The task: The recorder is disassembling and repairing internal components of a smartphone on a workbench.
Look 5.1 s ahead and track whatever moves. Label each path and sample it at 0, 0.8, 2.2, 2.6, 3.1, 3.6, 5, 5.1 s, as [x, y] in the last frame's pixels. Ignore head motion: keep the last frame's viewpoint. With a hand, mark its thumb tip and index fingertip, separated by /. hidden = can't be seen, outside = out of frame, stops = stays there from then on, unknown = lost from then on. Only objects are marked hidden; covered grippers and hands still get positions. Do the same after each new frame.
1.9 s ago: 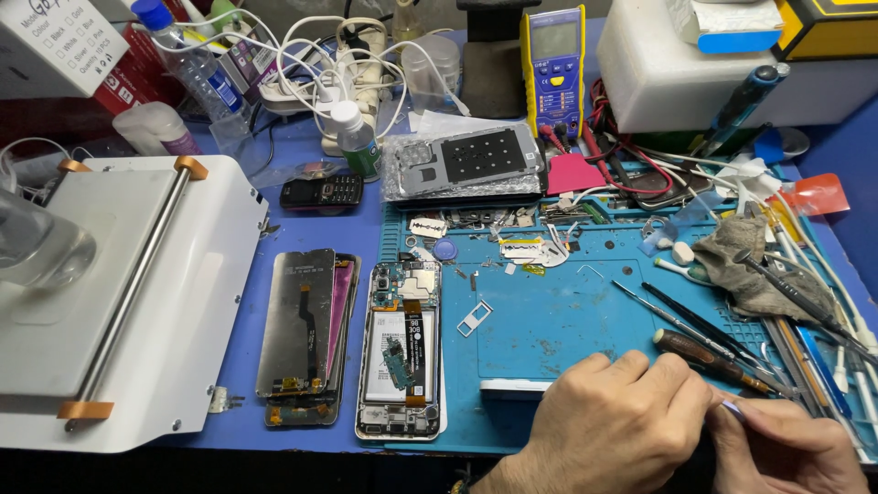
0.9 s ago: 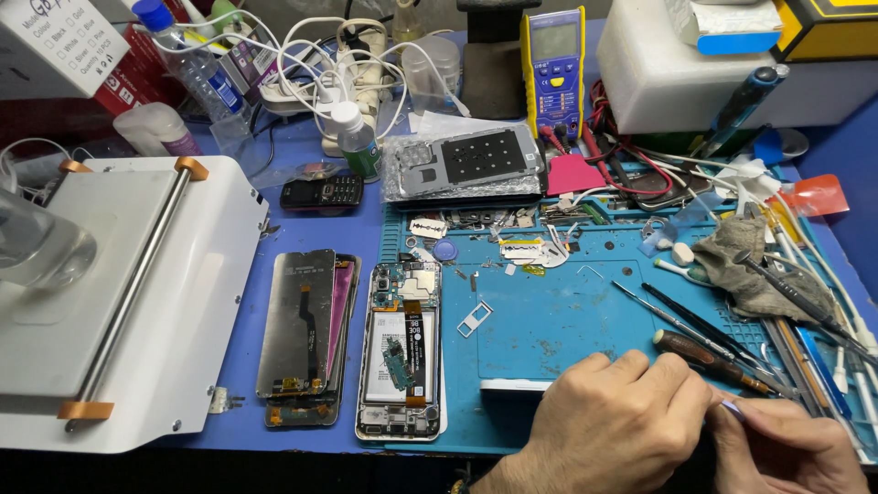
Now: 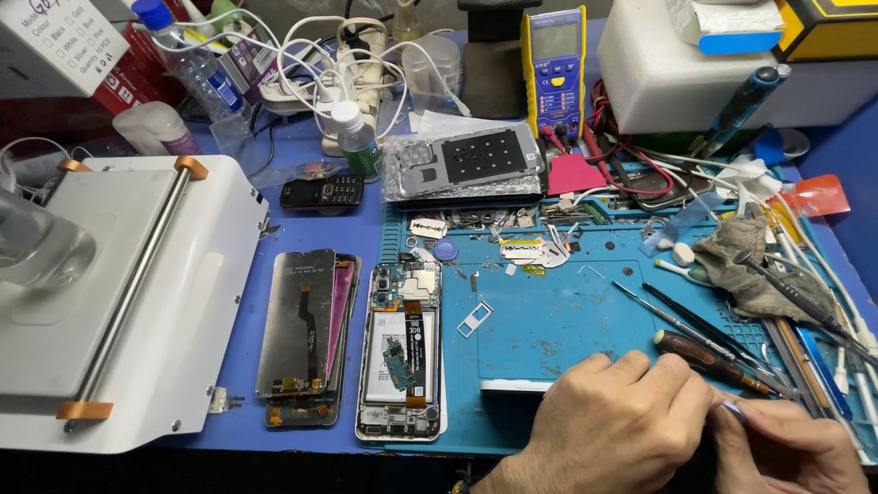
white-edged smartphone: [525, 390] [525, 390] [538, 372] [544, 367] [531, 383] [519, 386] [590, 376] [589, 376]
purple plastic pry pick: [733, 408] [734, 409] [725, 405] [721, 405] [720, 406] [710, 410] [674, 386] [675, 386]
left hand: [691, 395]/[675, 403] [692, 396]/[675, 404] [696, 367]/[693, 361] [695, 361]/[694, 357] [695, 373]/[684, 386] [675, 376]/[662, 402] [533, 388]/[541, 370] [539, 389]/[545, 374]
right hand: [719, 418]/[765, 416] [721, 419]/[764, 417] [714, 408]/[764, 420] [710, 406]/[759, 421] [719, 414]/[748, 418] [731, 435]/[716, 407] [734, 418]/[686, 392] [727, 414]/[686, 389]

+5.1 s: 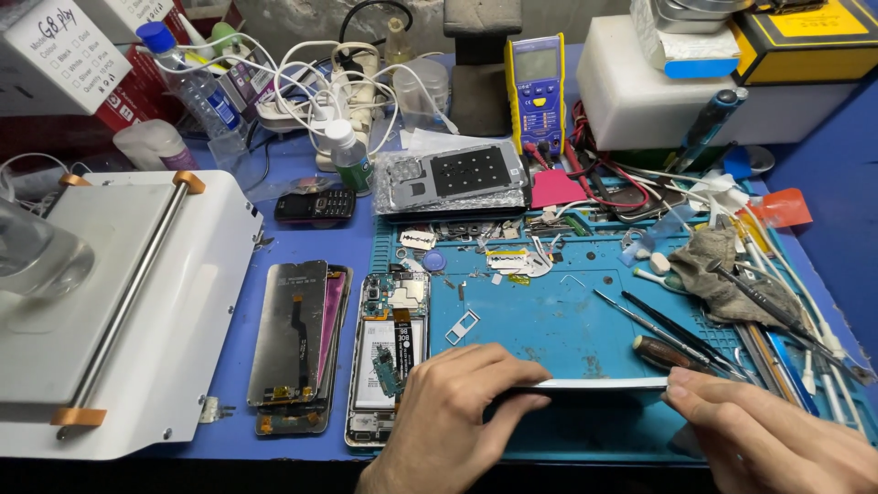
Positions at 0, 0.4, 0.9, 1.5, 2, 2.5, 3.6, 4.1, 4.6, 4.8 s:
white-edged smartphone: [583, 387] [569, 373] [564, 364] [546, 349] [535, 356] stops
purple plastic pry pick: [665, 397] [658, 394] [656, 393] [627, 370] [602, 360] [599, 360] [603, 360] stops
left hand: [535, 401]/[541, 386] [576, 389]/[564, 352] [590, 367]/[579, 356] [579, 345]/[565, 340] [576, 352]/[557, 346] stops
right hand: [715, 423]/[676, 399] [678, 418]/[668, 404] [667, 422]/[660, 399] [629, 385]/[636, 376] [605, 373]/[614, 368] [601, 374]/[613, 371] [601, 372]/[615, 366] stops

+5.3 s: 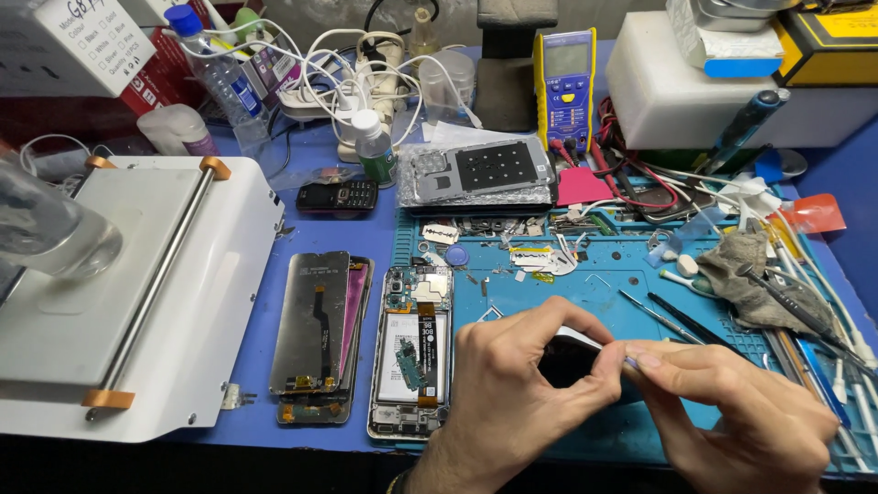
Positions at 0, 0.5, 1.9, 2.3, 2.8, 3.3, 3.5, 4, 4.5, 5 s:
white-edged smartphone: [571, 357] [568, 359] [600, 349] [612, 355] [621, 359] [630, 359] [628, 359] [624, 360] [620, 362] [633, 361]
purple plastic pry pick: [632, 361] [628, 362] [632, 368] [639, 372] [640, 373] [648, 372] [647, 371] [645, 373] [643, 376] [654, 376]
left hand: [614, 354]/[592, 347] [610, 354]/[587, 348] [577, 337]/[598, 353] [594, 341]/[609, 361] [608, 344]/[610, 369] [617, 342]/[616, 368] [616, 342]/[613, 368] [607, 348]/[615, 368] [600, 349]/[608, 369] [620, 352]/[617, 375]
right hand: [634, 376]/[646, 371] [630, 375]/[642, 372] [619, 366]/[655, 376] [633, 380]/[660, 374] [635, 379]/[666, 375] [636, 379]/[676, 375] [630, 380]/[680, 376] [630, 388]/[676, 377] [630, 383]/[668, 383] [637, 393]/[657, 368]

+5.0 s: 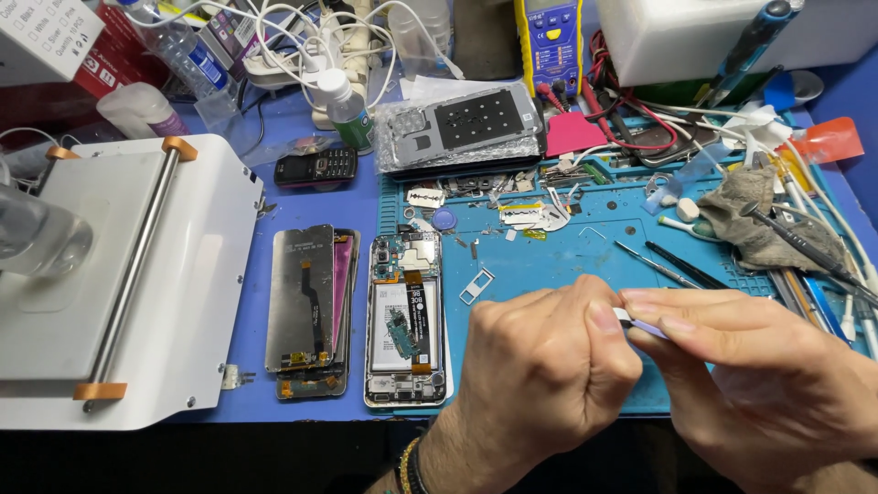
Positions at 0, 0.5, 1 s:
white-edged smartphone: [620, 316] [671, 325] [626, 333]
purple plastic pry pick: [649, 328] [715, 330] [739, 335]
left hand: [606, 307]/[604, 331] [668, 336]/[662, 327] [673, 311]/[629, 321]
right hand: [633, 347]/[650, 320] [703, 348]/[740, 330] [723, 351]/[791, 337]

